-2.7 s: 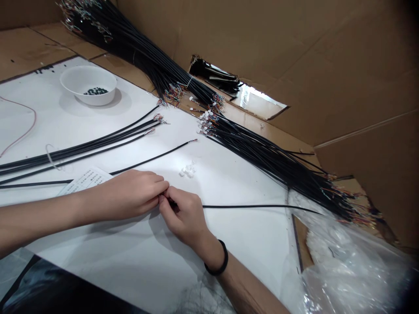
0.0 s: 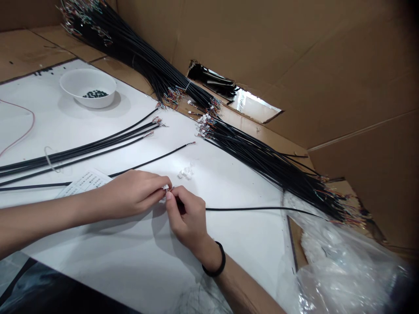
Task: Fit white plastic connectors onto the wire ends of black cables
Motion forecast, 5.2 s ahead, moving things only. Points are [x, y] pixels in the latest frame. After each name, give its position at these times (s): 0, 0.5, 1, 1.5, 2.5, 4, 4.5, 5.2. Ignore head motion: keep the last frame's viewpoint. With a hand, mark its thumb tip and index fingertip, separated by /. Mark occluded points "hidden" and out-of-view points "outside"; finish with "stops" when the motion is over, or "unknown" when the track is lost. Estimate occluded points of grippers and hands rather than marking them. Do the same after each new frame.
small white plastic connector: [166, 187] [166, 188] [166, 190] [167, 192] [165, 195] hidden [165, 194] [167, 191]
left hand: [166, 190]/[162, 199] [166, 191]/[160, 199] [159, 196]/[153, 203] [166, 196]/[160, 200] [166, 196]/[153, 201] [165, 198]/[154, 203] [169, 194]/[154, 203] [170, 194]/[159, 206]

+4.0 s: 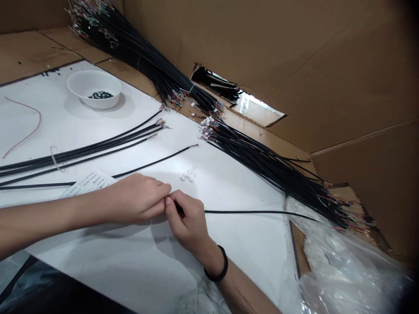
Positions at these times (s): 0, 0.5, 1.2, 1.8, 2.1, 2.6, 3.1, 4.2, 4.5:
black cable with colored wire ends: [244, 212] [248, 213] [251, 214] [254, 214] [253, 213] [255, 213] [256, 212] [253, 212] [250, 211]
small white plastic connector: hidden [169, 196] [170, 193] [172, 195] [171, 194] [172, 194] [171, 204] [169, 200] [168, 201]
left hand: [168, 200]/[157, 205] [172, 197]/[158, 205] [173, 197]/[162, 208] [178, 187]/[161, 202] [176, 186]/[162, 198] [175, 189]/[173, 197] [174, 207]/[173, 211] [172, 204]/[173, 207] [170, 204]/[166, 210]
right hand: [169, 199]/[173, 214] [175, 198]/[170, 209] [178, 197]/[173, 210] [180, 194]/[174, 203] [178, 194]/[173, 203] [183, 191]/[178, 203] [184, 193]/[179, 205] [182, 192]/[177, 207] [177, 192]/[173, 205]

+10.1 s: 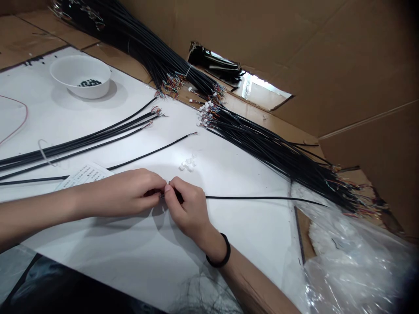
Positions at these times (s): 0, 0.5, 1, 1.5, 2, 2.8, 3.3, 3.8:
left hand: [161, 194]/[156, 205] [161, 195]/[156, 205] [160, 194]/[157, 205] [161, 195]/[157, 205] [160, 195]/[155, 204] [171, 182]/[170, 189] stops

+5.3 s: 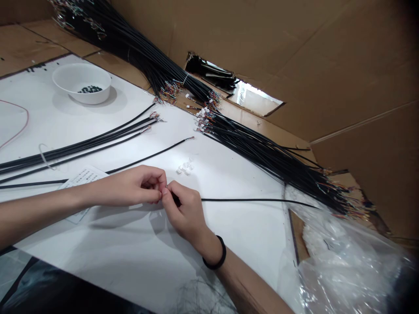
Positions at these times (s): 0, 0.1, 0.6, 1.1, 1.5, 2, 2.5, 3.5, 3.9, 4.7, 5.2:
left hand: [165, 197]/[161, 196] [165, 197]/[161, 196] [166, 198]/[162, 196] [163, 197]/[156, 200] [163, 198]/[152, 201] stops

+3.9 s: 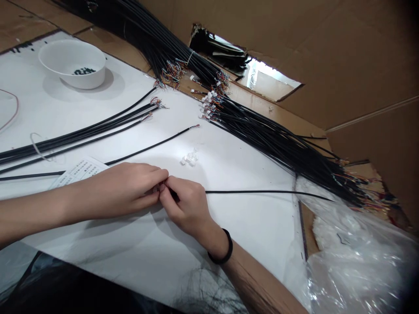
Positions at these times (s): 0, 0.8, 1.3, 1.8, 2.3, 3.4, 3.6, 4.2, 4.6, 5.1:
black cable with colored wire ends: [247, 192] [245, 191] [244, 191] [252, 195] [262, 197] stops
small white plastic connector: hidden hidden hidden [162, 179] [170, 181] [175, 180] [175, 180] [178, 178] [177, 178] [173, 178]
left hand: [162, 191]/[154, 194] [163, 190]/[154, 194] [161, 191]/[152, 194] [170, 183]/[158, 189] [177, 189]/[165, 198] [177, 182]/[171, 192] [174, 183]/[171, 191] [176, 184]/[172, 190] [175, 185]/[171, 190] [173, 183]/[177, 183]
right hand: [164, 187]/[166, 200] [164, 187]/[166, 199] [164, 186]/[166, 200] [172, 179]/[168, 190] [181, 180]/[177, 193] [185, 178]/[181, 192] [186, 178]/[181, 192] [189, 177]/[183, 190] [188, 177]/[183, 190] [185, 176]/[180, 190]

